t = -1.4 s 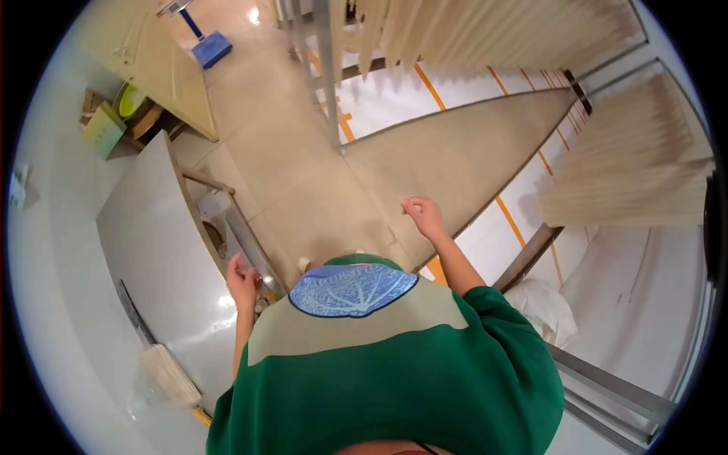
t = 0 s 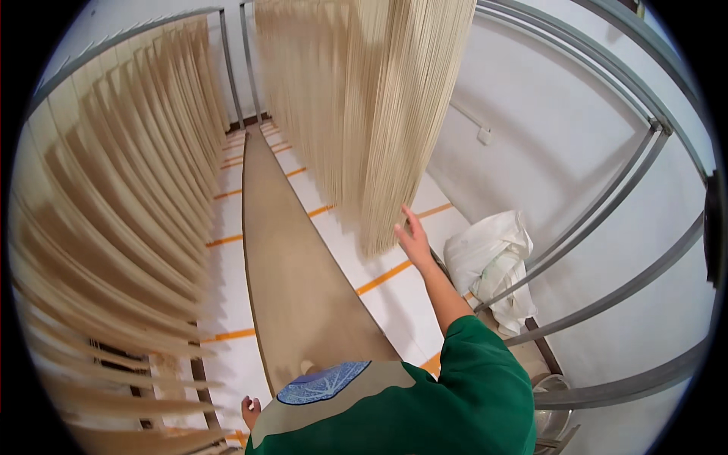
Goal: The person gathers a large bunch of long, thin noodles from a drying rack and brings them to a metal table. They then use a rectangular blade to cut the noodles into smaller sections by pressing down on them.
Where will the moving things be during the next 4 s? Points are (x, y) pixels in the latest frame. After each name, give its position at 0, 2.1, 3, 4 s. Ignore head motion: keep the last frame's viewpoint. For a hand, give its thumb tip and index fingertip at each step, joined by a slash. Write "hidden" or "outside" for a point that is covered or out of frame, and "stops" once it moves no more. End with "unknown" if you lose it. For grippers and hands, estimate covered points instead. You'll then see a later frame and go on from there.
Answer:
bunch of long dried noodles: (415, 114) (437, 107) (501, 234) outside
left hand: (253, 398)/(246, 396) (425, 105)/(421, 89) (441, 227)/(464, 213) outside
right hand: (395, 228)/(404, 207) (411, 58)/(414, 49) (452, 167)/(483, 173) outside

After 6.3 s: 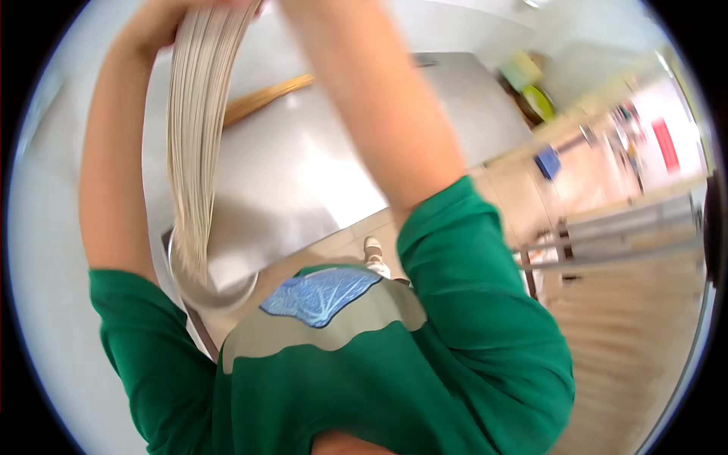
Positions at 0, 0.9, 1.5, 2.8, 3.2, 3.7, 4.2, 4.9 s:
bunch of long dried noodles: (199, 102) (442, 117) (418, 141) (402, 130) stops
pair of thin white rods: hidden hidden hidden hidden hidden hidden (511, 125) (484, 107)
left hand: (211, 15)/outside (468, 132)/(466, 114) (449, 132)/(444, 132) (288, 237)/(280, 223) (283, 207)/(281, 215) (429, 165)/(431, 156) (463, 139)/(464, 132) (497, 132)/(495, 126)

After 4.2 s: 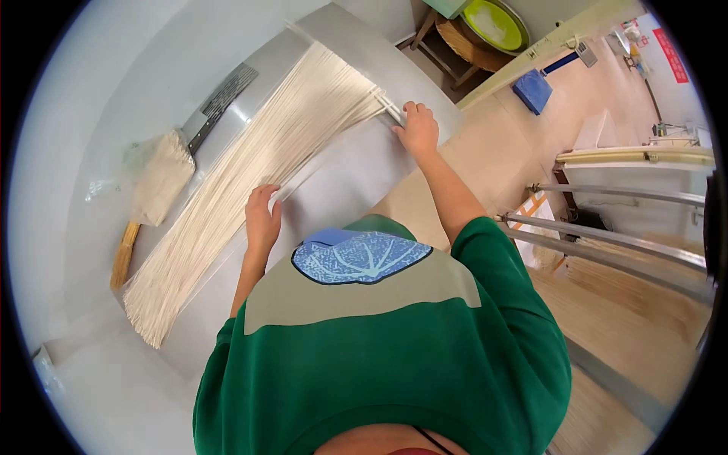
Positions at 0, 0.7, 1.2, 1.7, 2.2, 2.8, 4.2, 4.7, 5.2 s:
pair of thin white rods: (387, 105) (346, 79) (352, 73) (341, 81) (435, 149) (461, 97) hidden hidden hidden
thin white rod: hidden hidden hidden hidden (352, 88) (352, 88) (346, 77) (434, 150) (441, 83)
left hand: (277, 201)/(276, 188) (350, 139)/(348, 127) (393, 118)/(399, 112) (370, 109)/(372, 108) (369, 102)/(372, 97) (386, 112)/(388, 106) (377, 109)/(377, 108) (376, 109)/(377, 108) (381, 114)/(383, 114)
right hand: (398, 125)/(408, 115) (389, 118)/(394, 124) (396, 115)/(393, 112) (394, 131)/(399, 130) (520, 207)/(519, 201) (495, 144)/(495, 142) (399, 123)/(401, 119) (509, 193)/(511, 204) (471, 115)/(473, 120)

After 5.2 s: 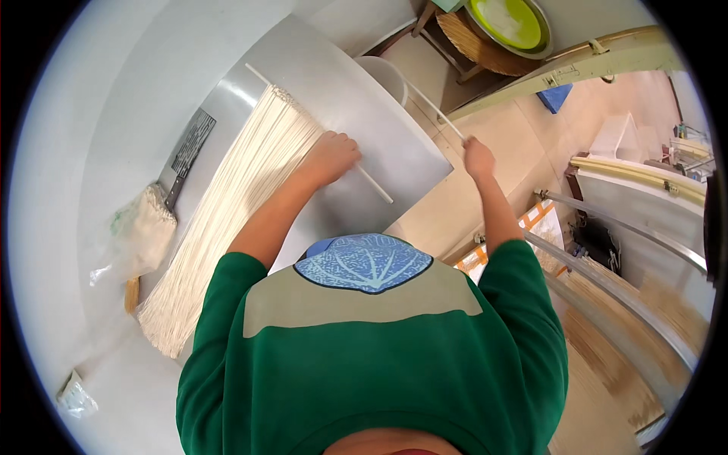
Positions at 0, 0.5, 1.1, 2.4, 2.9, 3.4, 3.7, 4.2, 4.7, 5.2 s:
rectangular cleaver: (192, 142) (192, 142) (192, 142) (192, 142) (192, 142) (192, 142) (192, 142) (194, 144) (284, 110) (312, 101)
thin white rod: (321, 130) (314, 126) (480, 183) hidden hidden hidden hidden hidden hidden hidden
thin white rod: hidden hidden (322, 130) (394, 189) (435, 103) hidden hidden hidden hidden hidden
left hand: (350, 162)/(353, 160) (347, 158)/(351, 158) (350, 156)/(351, 154) (348, 161)/(352, 162) (321, 188)/(322, 158) (266, 259)/(248, 245) (202, 213)/(186, 201) (191, 174)/(187, 172) (282, 191)/(280, 169) (279, 120)/(264, 110)
right hand: (465, 144)/(468, 147) (367, 180)/(372, 175) (536, 253)/(531, 260) (463, 234)/(464, 236) (475, 141)/(476, 144) (453, 120)/(451, 117) (480, 162)/(479, 164) (422, 223)/(423, 229) (283, 155)/(293, 143) (337, 119)/(343, 112)

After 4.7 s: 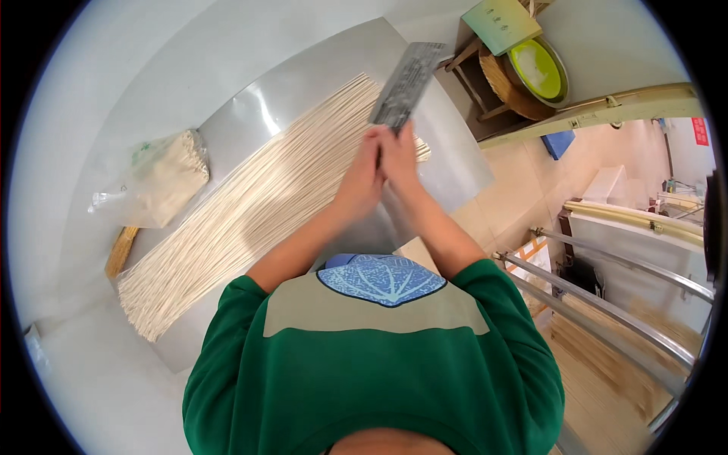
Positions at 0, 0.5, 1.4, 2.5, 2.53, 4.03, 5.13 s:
rectangular cleaver: (405, 86) (400, 95) (405, 126) (390, 121) (390, 121) (412, 165) (456, 146)
left hand: (384, 156)/(382, 138) (356, 103)/(341, 91) (363, 111)/(350, 93) (390, 93)/(381, 69) (390, 92)/(381, 69) (428, 141)/(424, 110) (347, 131)/(331, 104)
right hand: (383, 127)/(390, 121) (421, 116)/(422, 113) (431, 164)/(431, 155) (415, 147)/(408, 129) (415, 148)/(408, 130) (429, 200)/(428, 175) (464, 184)/(463, 185)

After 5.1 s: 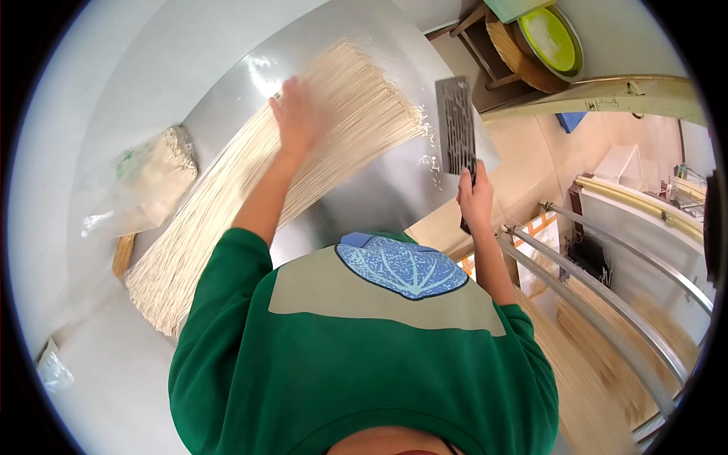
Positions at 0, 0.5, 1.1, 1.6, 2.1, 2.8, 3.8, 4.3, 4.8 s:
rectangular cleaver: (456, 125) (367, 52) (357, 44) (359, 62) (361, 67) (367, 45) (399, 111) (403, 117) (401, 111)
left hand: (334, 112)/(314, 84) (335, 107)/(310, 83) (327, 31)/(315, 25) (338, 25)/(339, 25) (339, 30)/(342, 27) (327, 27)/(321, 24) (391, 53)/(384, 73) (388, 60)/(383, 71) (390, 58)/(383, 67)
right hand: (465, 167)/(465, 168) (403, 85)/(407, 79) (397, 85)/(397, 77) (389, 92)/(386, 80) (383, 94)/(387, 85) (394, 81)/(399, 74) (426, 150)/(429, 142) (423, 151)/(427, 145) (428, 147)/(431, 137)

